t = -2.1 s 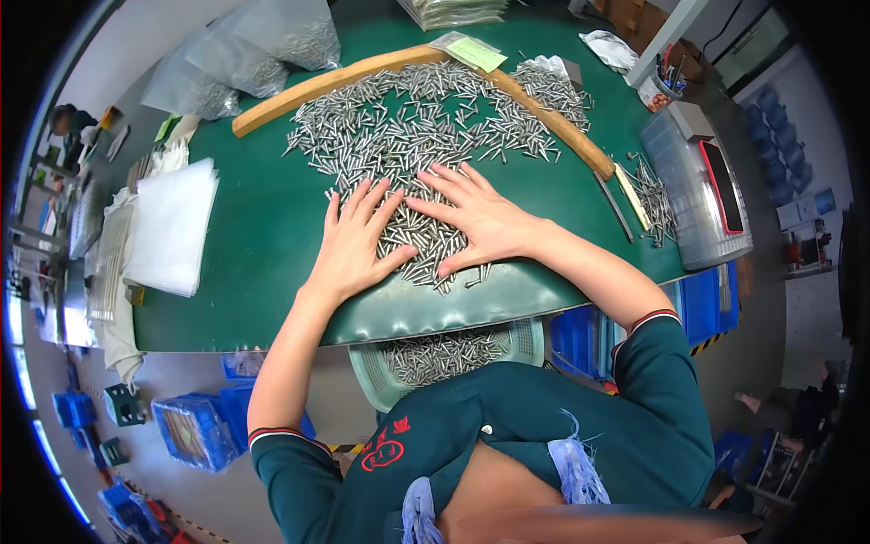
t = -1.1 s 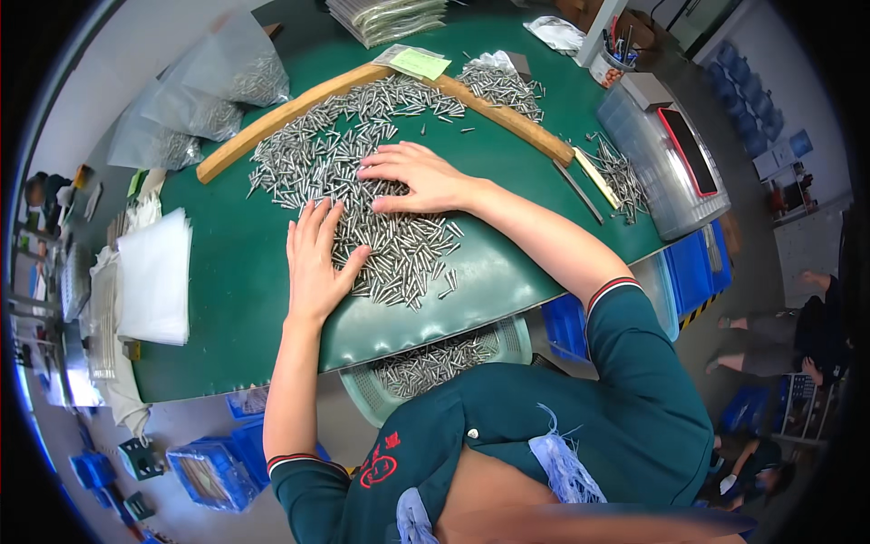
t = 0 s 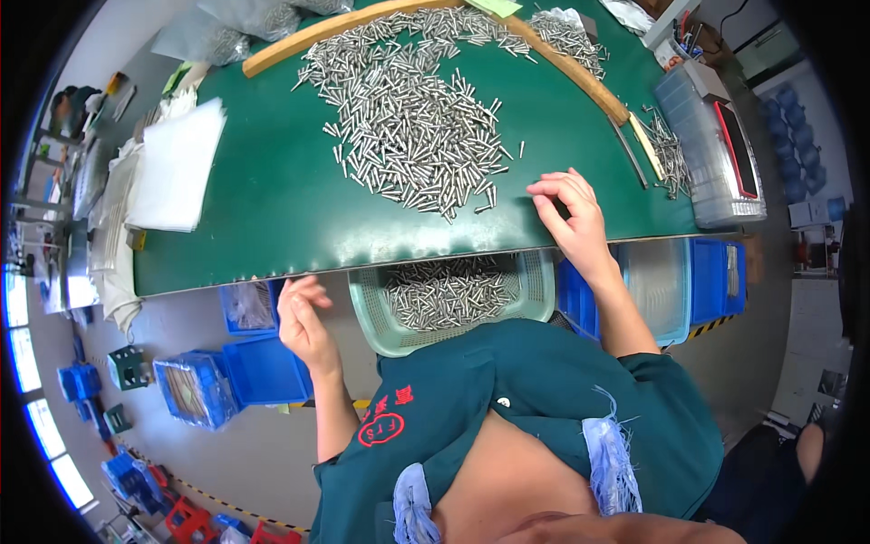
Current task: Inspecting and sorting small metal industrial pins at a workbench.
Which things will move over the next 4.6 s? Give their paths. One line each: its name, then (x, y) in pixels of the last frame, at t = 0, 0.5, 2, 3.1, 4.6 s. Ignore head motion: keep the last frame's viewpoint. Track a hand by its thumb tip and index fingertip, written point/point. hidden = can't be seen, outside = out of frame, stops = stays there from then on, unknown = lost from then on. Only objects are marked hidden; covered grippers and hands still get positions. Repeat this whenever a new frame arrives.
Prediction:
small bunch of metal pins: hidden hidden (482, 226) (475, 233) (479, 252)
left hand: (299, 293)/(310, 279) (430, 239)/(426, 227) (425, 239)/(432, 224) (452, 233)/(461, 219) (468, 259)/(495, 267)
right hand: (534, 203)/(530, 187) (487, 228)/(490, 218) (486, 236)/(485, 224) (481, 246)/(483, 234) (492, 273)/(489, 260)

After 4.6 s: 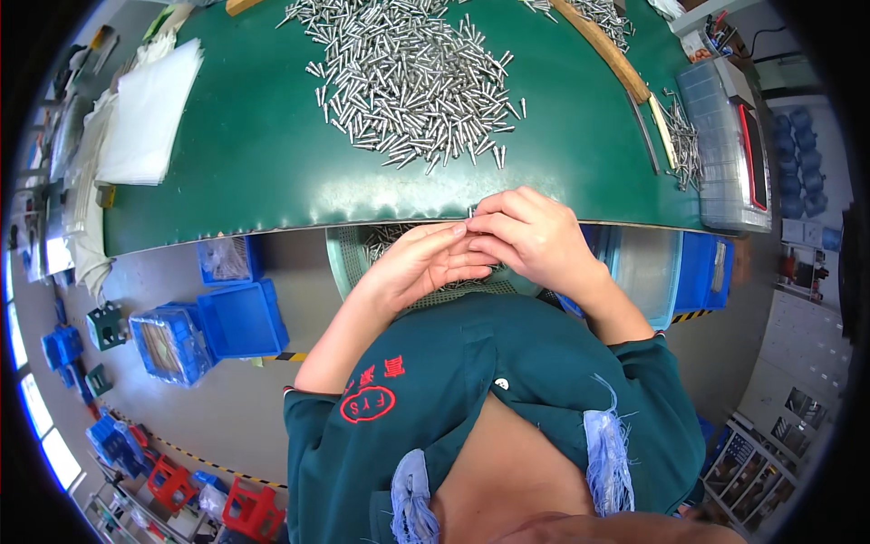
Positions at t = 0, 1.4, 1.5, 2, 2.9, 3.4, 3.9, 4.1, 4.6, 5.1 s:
small bunch of metal pins: (470, 214) (419, 172) (423, 171) (436, 202) (440, 233) (466, 228) hidden hidden hidden hidden
left hand: (457, 219)/(485, 230) (415, 180)/(423, 165) (418, 182)/(425, 165) (425, 206)/(439, 189) (428, 240)/(436, 223) (429, 246)/(431, 217) (395, 212)/(397, 188) (400, 180)/(393, 160) (423, 194)/(417, 174) (425, 193)/(430, 180)
right hand: (482, 239)/(481, 224) (604, 43)/(608, 20) (615, 28)/(622, 8) (460, 219)/(442, 176) (447, 239)/(434, 224) (471, 209)/(447, 216) (455, 254)/(442, 246) (467, 195)/(458, 175) (464, 186)/(461, 175) (468, 195)/(459, 179)

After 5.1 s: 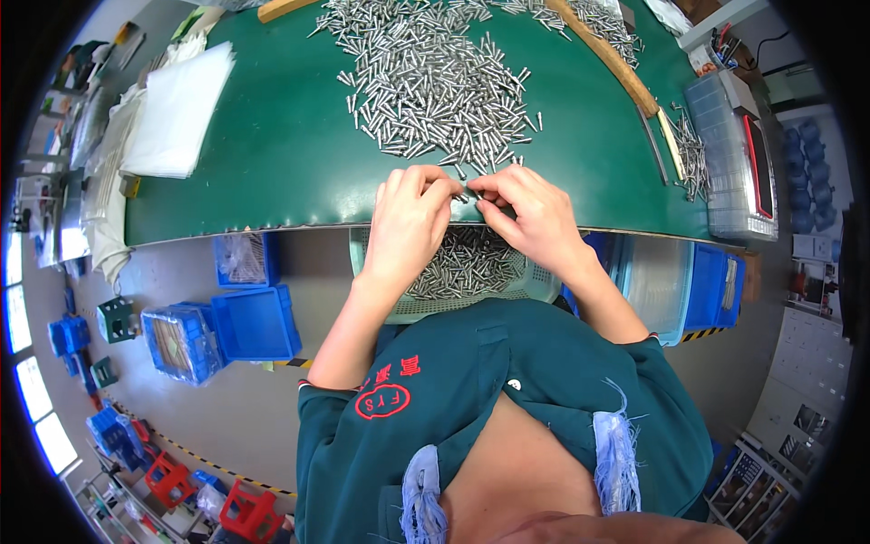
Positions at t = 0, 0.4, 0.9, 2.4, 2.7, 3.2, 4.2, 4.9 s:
small bunch of metal pins: (466, 196) (462, 194) (455, 197) (479, 219) (485, 234) (484, 236) (484, 242) (497, 248)
left hand: (447, 200)/(452, 188) (442, 194)/(440, 176) (434, 206)/(435, 192) (464, 233)/(486, 237) (478, 229)/(499, 236) (476, 238)/(497, 238) unknown
right hand: (487, 203)/(480, 188) (471, 209)/(471, 196) (465, 201)/(465, 189) (483, 225)/(482, 211) (497, 240)/(487, 223) (496, 244)/(481, 196) (495, 244)/(478, 194) (502, 228)/(486, 230)

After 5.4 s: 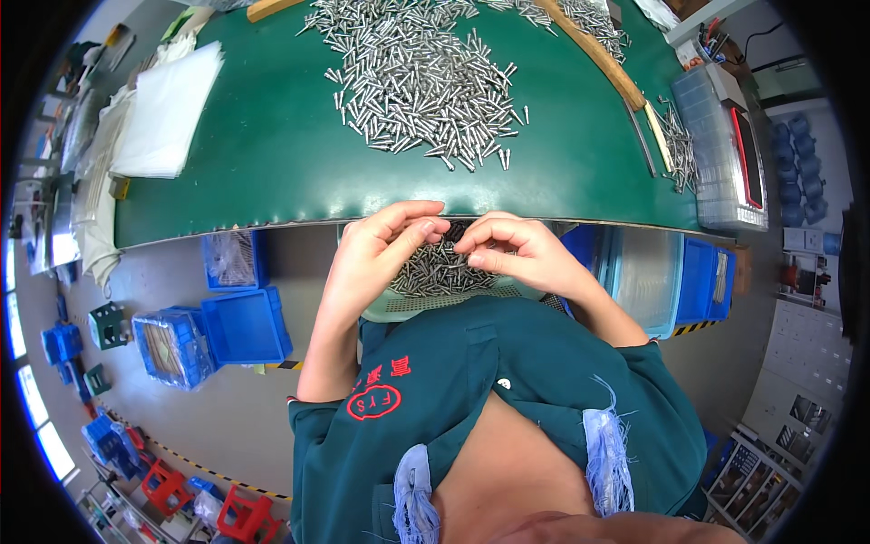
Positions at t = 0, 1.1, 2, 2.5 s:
left hand: (426, 223)/(436, 206) (452, 181)/(453, 167) (429, 176)/(429, 168) (427, 176)/(423, 164)
right hand: (473, 254)/(460, 246) (473, 199)/(477, 187) (469, 188)/(468, 171) (468, 206)/(470, 181)

